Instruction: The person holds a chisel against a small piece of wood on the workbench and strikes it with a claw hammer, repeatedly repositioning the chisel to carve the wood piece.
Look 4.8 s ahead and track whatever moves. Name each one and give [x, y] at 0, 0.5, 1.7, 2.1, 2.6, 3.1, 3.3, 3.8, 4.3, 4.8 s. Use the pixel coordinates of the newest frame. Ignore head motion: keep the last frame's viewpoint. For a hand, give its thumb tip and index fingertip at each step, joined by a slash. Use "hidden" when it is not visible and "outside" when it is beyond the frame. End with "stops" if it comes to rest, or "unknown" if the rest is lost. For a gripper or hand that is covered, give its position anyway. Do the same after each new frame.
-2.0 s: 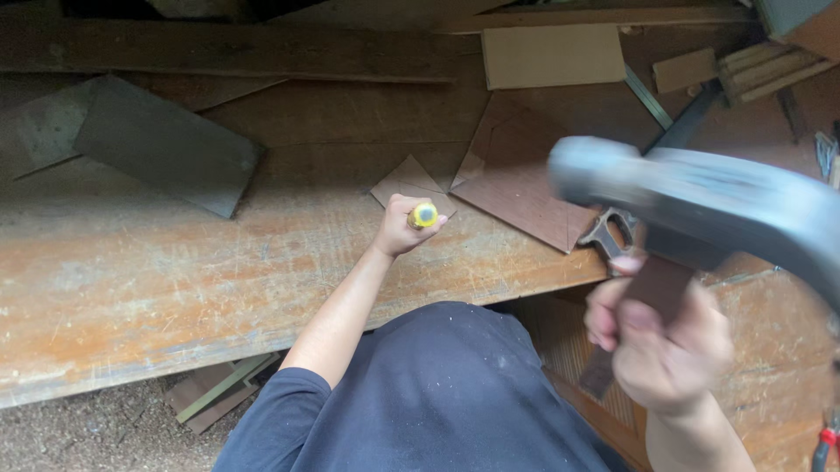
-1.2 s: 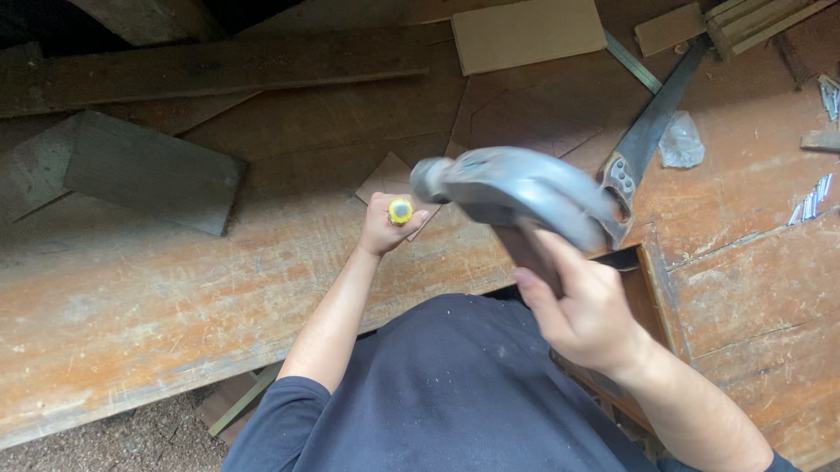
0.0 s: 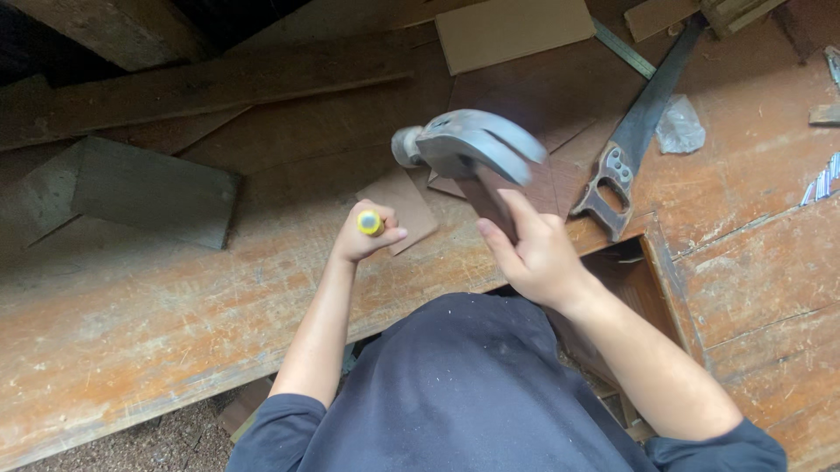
claw hammer with brown handle: [480, 180] [427, 227] [434, 227] stops
yellow-handled chisel: [371, 224] [353, 249] [284, 254] [306, 247] [330, 254] [333, 258] [332, 258] [329, 249] [324, 245] [316, 244]
left hand: [421, 231]/[393, 234] [389, 240]/[373, 244] [266, 216]/[288, 238] [317, 209]/[322, 228] [367, 250]/[362, 240] [362, 235]/[356, 252] [361, 236]/[356, 250] [357, 227]/[355, 245] [350, 223]/[351, 242] [340, 219]/[342, 238]
right hand: [483, 224]/[489, 191] [431, 246]/[441, 245] [437, 246]/[447, 241] stops

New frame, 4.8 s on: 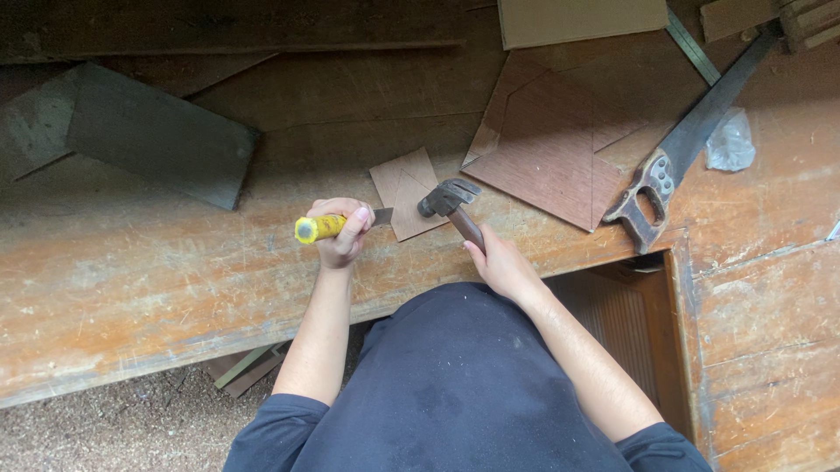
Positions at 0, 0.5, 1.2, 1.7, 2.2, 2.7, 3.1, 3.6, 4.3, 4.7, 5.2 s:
claw hammer with brown handle: [459, 216] [461, 217] [458, 218] [471, 200] [501, 220] [460, 230] [705, 248] [465, 227] [593, 314] [479, 248] [517, 262]
yellow-handled chisel: [337, 226] [341, 226] [367, 237] [371, 211] [393, 201] [396, 199] [398, 197] [396, 193] [413, 219] stops
left hand: [367, 202]/[365, 222] [371, 207]/[370, 226] [401, 205]/[397, 221] [405, 182]/[398, 204] [418, 184]/[412, 186] [442, 198]/[421, 188] [426, 173]/[414, 188] [441, 190]/[422, 187] [445, 207]/[433, 211] [445, 218]/[444, 208] [447, 212]/[434, 215]
right hand: [461, 238]/[470, 234] [463, 239]/[472, 235] [460, 240]/[470, 234] [477, 229]/[480, 217] [485, 257]/[489, 232] [483, 270]/[479, 234] [589, 287]/[594, 245] [486, 275]/[489, 246] [543, 333]/[543, 295] [501, 306]/[504, 274] [508, 324]/[509, 288]

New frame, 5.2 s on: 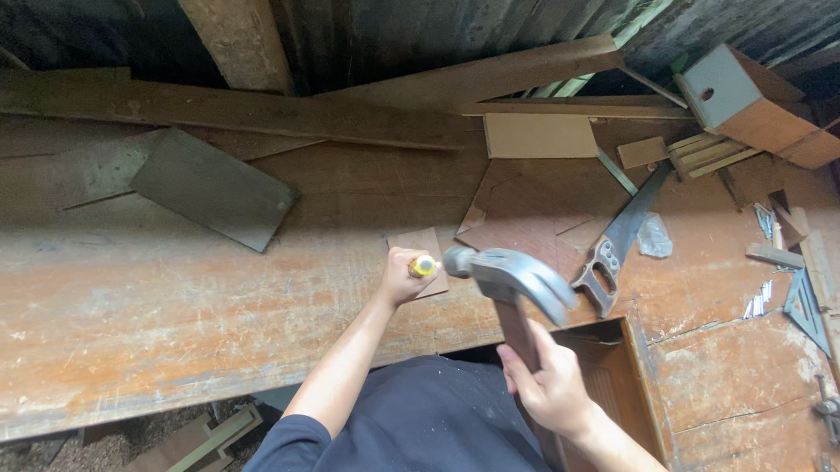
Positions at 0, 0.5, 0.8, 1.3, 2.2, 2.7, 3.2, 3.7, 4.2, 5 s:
claw hammer with brown handle: [509, 299] [473, 309] [480, 315] [653, 380] [526, 327] [710, 340] [499, 279] [745, 330] [514, 283] [761, 390]
right hand: [504, 353]/[503, 321] [486, 351]/[487, 321] [486, 365]/[489, 335] [586, 407]/[586, 362] [520, 360]/[516, 326] [604, 342]/[593, 331] [507, 319]/[505, 298] [680, 367]/[694, 315] [523, 323]/[530, 292] [691, 416]/[691, 360]

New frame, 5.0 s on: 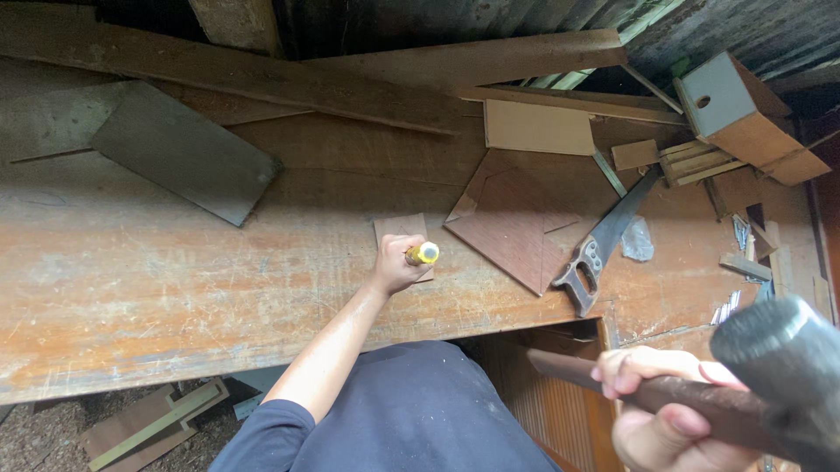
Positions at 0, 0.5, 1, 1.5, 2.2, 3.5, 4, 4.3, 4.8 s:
claw hammer with brown handle: [748, 406] [531, 283] [598, 281] [501, 280] [744, 358] [444, 286] [438, 294] stops
yellow-handled chisel: [420, 254] [422, 256] [421, 256] [417, 257] [423, 255] [395, 263] [377, 268] [360, 258] [361, 263]
left hand: [441, 256]/[432, 250] [444, 254]/[435, 249] [440, 257]/[432, 252] [442, 258]/[434, 252] [443, 254]/[434, 251] [429, 253]/[415, 260] [416, 259]/[405, 266] [400, 251]/[390, 262] [403, 255]/[396, 265]
right hand: [677, 426]/[681, 370] [526, 319]/[534, 291] [579, 329]/[576, 301] [505, 321]/[505, 297] [665, 372]/[674, 329] [439, 299]/[445, 292] [438, 311]/[446, 302] stops

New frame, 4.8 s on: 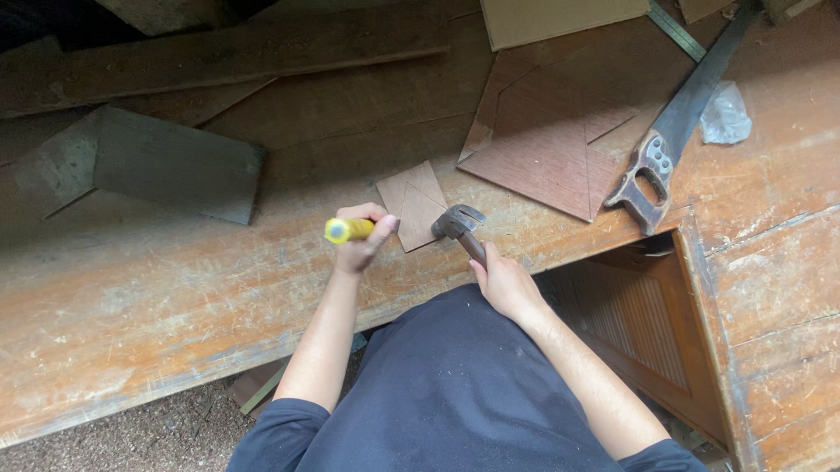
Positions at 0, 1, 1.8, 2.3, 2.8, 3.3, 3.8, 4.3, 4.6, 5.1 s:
yellow-handled chisel: [360, 229] [446, 262] [448, 261] [291, 232] [339, 202] [338, 197] [352, 194] [355, 193] [359, 193] [366, 224]
left hand: [404, 210]/[400, 221] [472, 274]/[472, 264] [466, 278]/[463, 272] [311, 202]/[313, 220] [367, 187]/[360, 205] [373, 186]/[358, 205] [393, 185]/[375, 203] [396, 183]/[377, 201] [401, 182]/[383, 201] [399, 201]/[396, 218]

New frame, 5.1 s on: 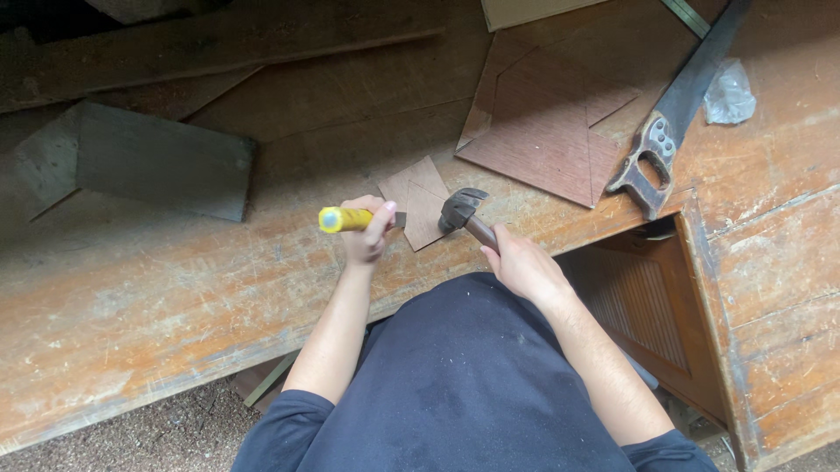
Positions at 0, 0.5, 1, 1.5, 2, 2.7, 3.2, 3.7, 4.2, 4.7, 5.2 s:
claw hammer with brown handle: [472, 223] [471, 225] [471, 224] [467, 227] [466, 229] [470, 224] [754, 215] [511, 225] [515, 258] [495, 229] [498, 253]
yellow-handled chisel: [364, 220] [376, 213] [374, 224] [362, 223] [359, 227] [384, 206] [410, 191] [427, 198] [430, 203] [425, 200] [414, 198]
left hand: [397, 195]/[394, 213] [420, 196]/[408, 219] [416, 203]/[405, 225] [397, 197]/[392, 218] [393, 202]/[387, 224] [423, 185]/[415, 205] [440, 175]/[434, 181] [453, 191]/[446, 187] [458, 193]/[449, 195] [455, 190]/[445, 191] [444, 181]/[432, 192]
right hand: [483, 247]/[495, 237] [482, 248]/[493, 243] [479, 248]/[492, 241] [475, 249]/[486, 239] [473, 250]/[486, 243] [475, 247]/[482, 230] [633, 251]/[633, 201] [522, 267]/[524, 233] [521, 293]/[522, 255] [521, 270]/[521, 243] [513, 278]/[507, 254]

